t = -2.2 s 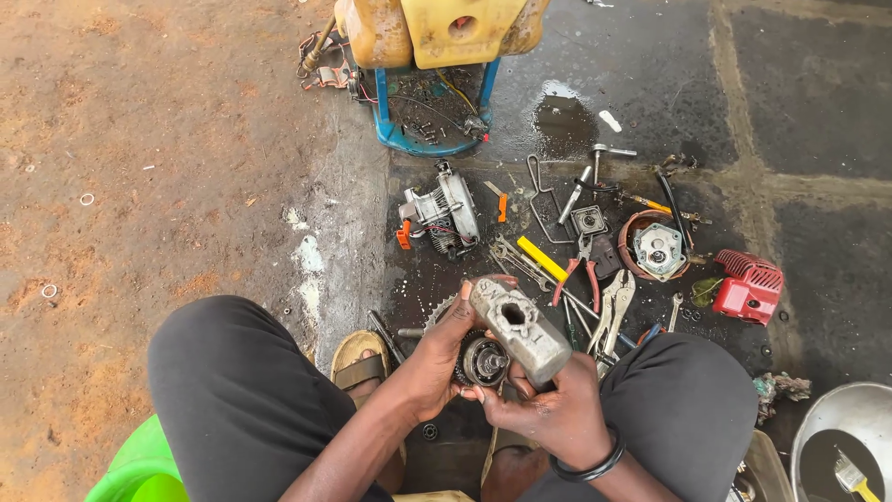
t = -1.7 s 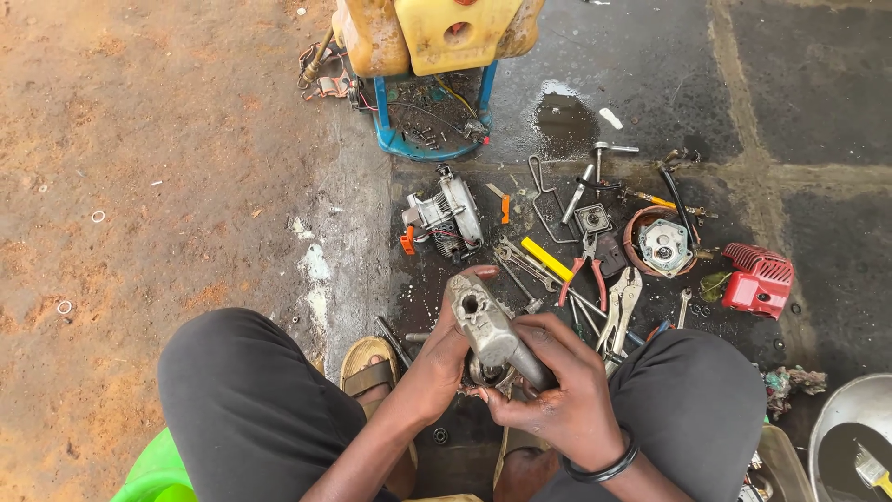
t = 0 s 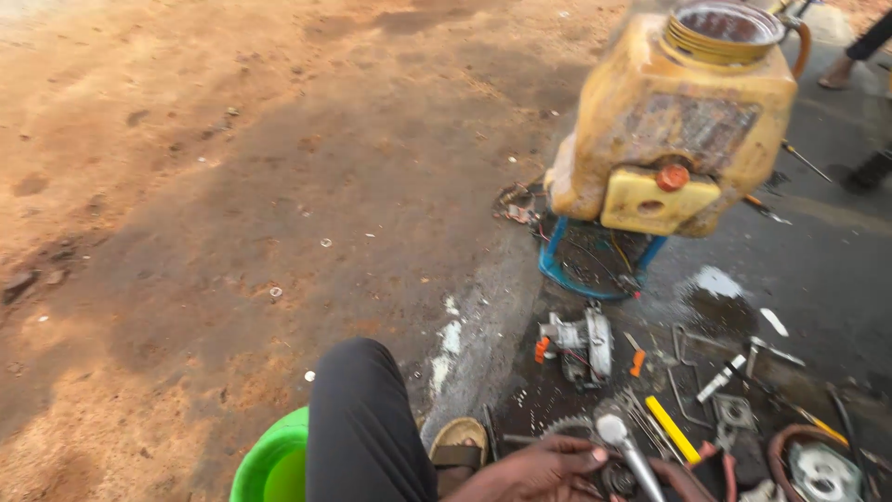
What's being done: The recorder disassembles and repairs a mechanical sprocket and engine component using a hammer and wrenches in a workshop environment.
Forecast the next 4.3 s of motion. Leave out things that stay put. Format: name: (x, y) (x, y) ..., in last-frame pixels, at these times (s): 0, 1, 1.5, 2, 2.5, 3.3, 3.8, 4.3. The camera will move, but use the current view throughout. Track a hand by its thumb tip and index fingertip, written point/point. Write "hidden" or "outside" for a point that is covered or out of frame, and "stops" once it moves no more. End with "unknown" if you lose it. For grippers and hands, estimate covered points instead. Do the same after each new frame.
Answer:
steel hammer: hidden (699, 474) (696, 477) (692, 478) (682, 470) (687, 464) (681, 460) (695, 479)
toothed metal sprocket: (569, 432) (620, 428) (613, 420) (609, 421) (596, 420) (586, 417) (580, 411) (581, 435)
engine shaft with round bearing: (617, 478) (604, 471) (602, 468) (602, 463) (597, 460) hidden hidden (593, 469)
left hand: (607, 464)/(618, 471) (604, 493)/(606, 465) (596, 493)/(599, 444) (583, 469)/(601, 440) (570, 456)/(612, 455) (578, 469)/(606, 471) (579, 465)/(608, 462) (499, 389)/(502, 381)

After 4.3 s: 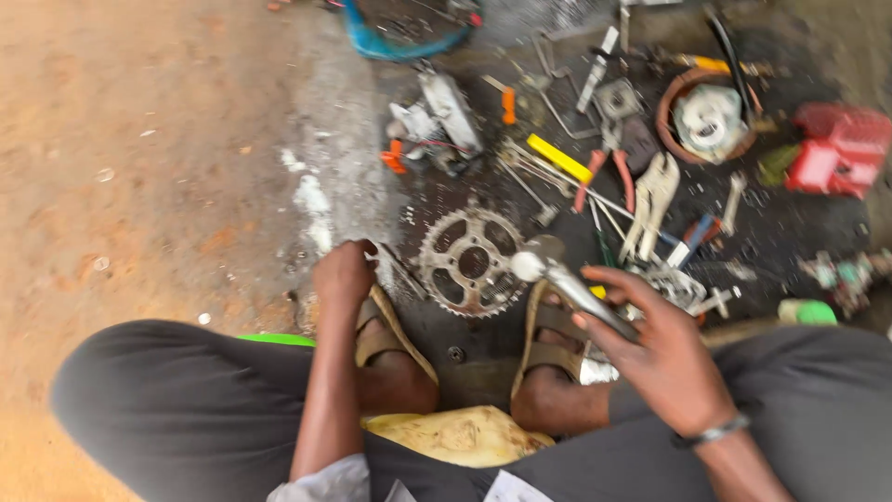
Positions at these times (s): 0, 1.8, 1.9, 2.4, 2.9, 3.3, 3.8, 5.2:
steel hammer: (557, 279) hidden (641, 287) (644, 305) (633, 300) (639, 304) (625, 306) (559, 309)
dark steel punch rod: (403, 271) (422, 284) (440, 305) (485, 328) (494, 341) (486, 324) (473, 310) (508, 286)
left hand: (373, 266)/(374, 255) (448, 316)/(435, 296) (453, 321)/(441, 300) (472, 346)/(491, 319) (481, 353)/(495, 331) (484, 339)/(506, 310) (473, 321)/(500, 305) (481, 307)/(504, 278)

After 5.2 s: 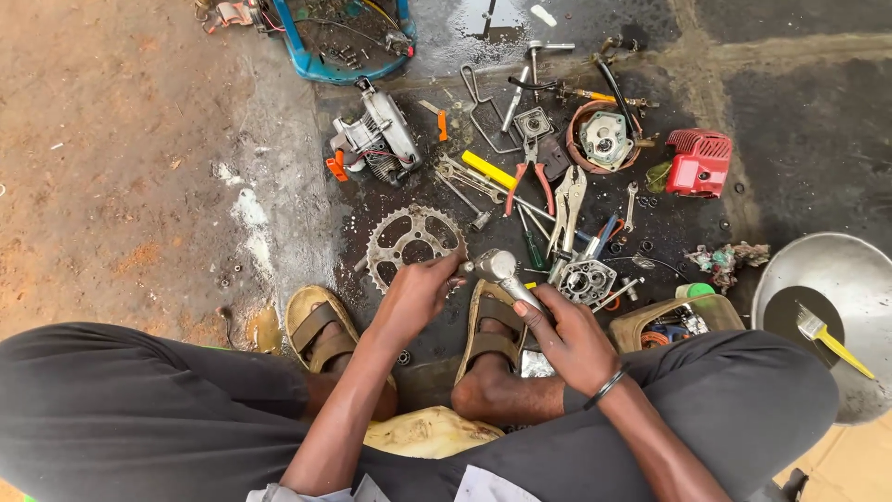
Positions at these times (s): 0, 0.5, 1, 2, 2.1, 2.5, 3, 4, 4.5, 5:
steel hammer: (509, 279) (503, 268) (507, 248) (584, 257) (755, 265) (632, 239) (482, 284) (576, 253) (575, 288) (575, 309)
toothed metal sprocket: (415, 250) (415, 250) (415, 250) (415, 250) (415, 250) (415, 250) (415, 250) (391, 265) (402, 288) (402, 288)
dark steel punch rod: (464, 268) (457, 275) (452, 264) (481, 270) (484, 264) (480, 238) (472, 282) (220, 186) stops
left hand: (440, 286)/(460, 258) (438, 288)/(465, 246) (437, 275)/(454, 257) (430, 293)/(440, 275) (436, 293)/(441, 283) (432, 273)/(448, 276) (431, 301)/(442, 269) (373, 259)/(383, 258) (229, 215)/(226, 214) (252, 201)/(250, 204)
right hand: (521, 306)/(530, 300) (517, 296)/(523, 291) (514, 282)/(530, 287) (577, 298)/(568, 292) (632, 310)/(623, 301) (605, 276)/(591, 292) (480, 310)/(486, 313) (550, 277)/(543, 298) unknown

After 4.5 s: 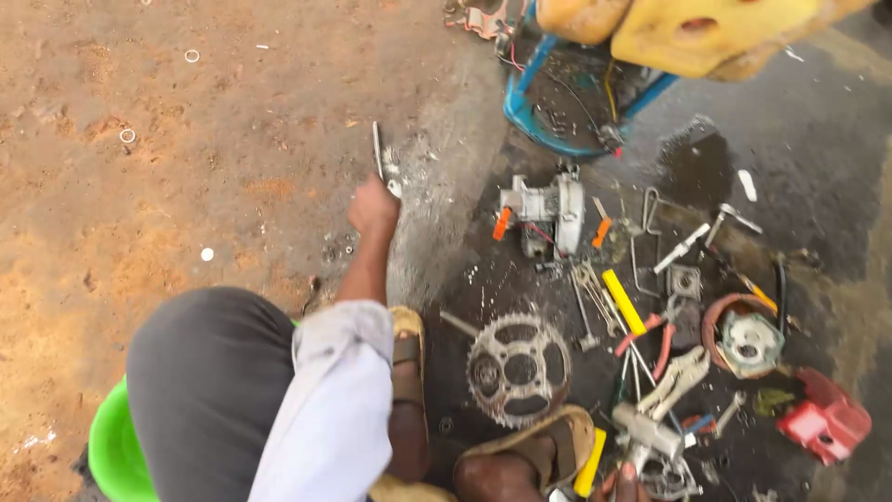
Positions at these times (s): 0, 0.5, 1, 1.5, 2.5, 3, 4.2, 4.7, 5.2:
steel hammer: (672, 474) (632, 474) (616, 449) (497, 367) (487, 365) (482, 360) (585, 361) (532, 346) (522, 351)
toothed metal sprocket: (519, 370) (519, 370) (519, 370) (523, 394) (521, 386) (521, 379) (531, 387) (522, 376) (522, 377)
engine shaft with round bearing: (485, 374) (485, 374) (485, 374) hidden hidden hidden hidden hidden (521, 385)
dark steel punch rod: (378, 151) (378, 151) (394, 158) (568, 96) (458, 267) (453, 263) hidden (396, 272) (396, 272)
left hand: (383, 190)/(379, 187) (389, 178)/(384, 180) (391, 173)/(381, 171) (546, 32)/(531, 39) (463, 258)/(445, 243) (459, 260)/(446, 239) (435, 271)/(425, 259) (453, 301)/(454, 316) (471, 321)/(499, 363)

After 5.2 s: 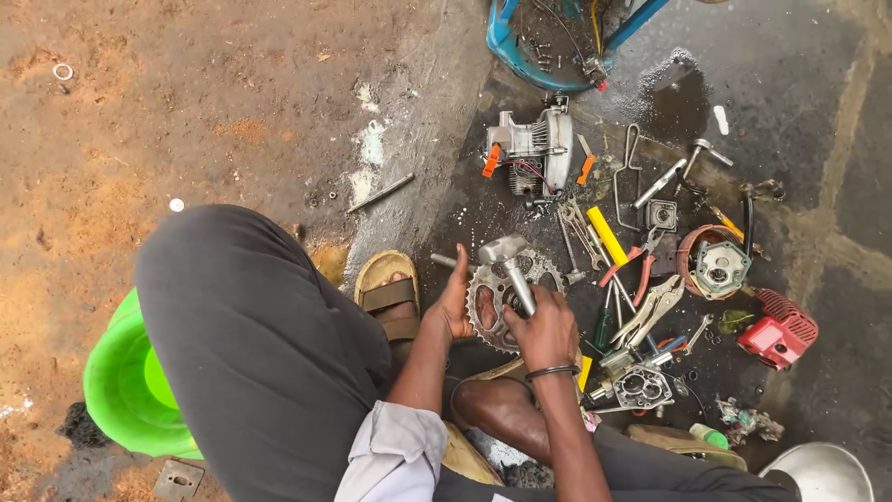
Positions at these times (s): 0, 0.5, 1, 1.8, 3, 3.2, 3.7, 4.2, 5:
steel hammer: (513, 272) (512, 272) (519, 271) (543, 312) (538, 317) (581, 309) (526, 318) (565, 308) (533, 303)
engine shaft with round bearing: (517, 303) (510, 301) (504, 301) (499, 296) (504, 296) (502, 297) (471, 298) (501, 295) (494, 291)
left hand: (457, 246)/(486, 287) (469, 252)/(495, 272) (468, 255)/(500, 271) (466, 246)/(487, 271) (470, 248)/(490, 271) (464, 248)/(486, 270) (460, 252)/(490, 268) (459, 250)/(476, 267) (469, 272)/(474, 277)
right hand: (508, 309)/(533, 285) (502, 312)/(527, 289) (512, 307)/(530, 294) (564, 312)/(549, 348) (574, 314)/(556, 349) (576, 316)/(563, 348) (522, 333)/(522, 362) (568, 322)/(554, 352) (525, 320)/(526, 347)

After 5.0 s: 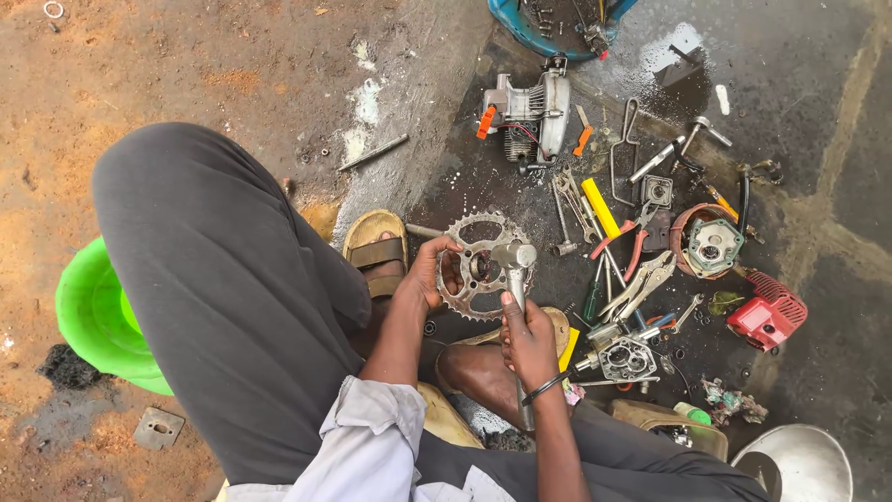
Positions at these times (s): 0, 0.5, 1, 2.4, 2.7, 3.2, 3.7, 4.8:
steel hammer: (517, 279) (498, 292) (541, 283) (518, 280) (514, 280) (513, 278) (562, 284) (534, 272)
right hand: (508, 295)/(507, 323) (499, 308)/(498, 334) (541, 294)/(525, 322) (507, 291)/(508, 318) (502, 290)/(504, 316) (498, 292)/(503, 318) (538, 299)/(529, 328) (528, 286)/(520, 318)

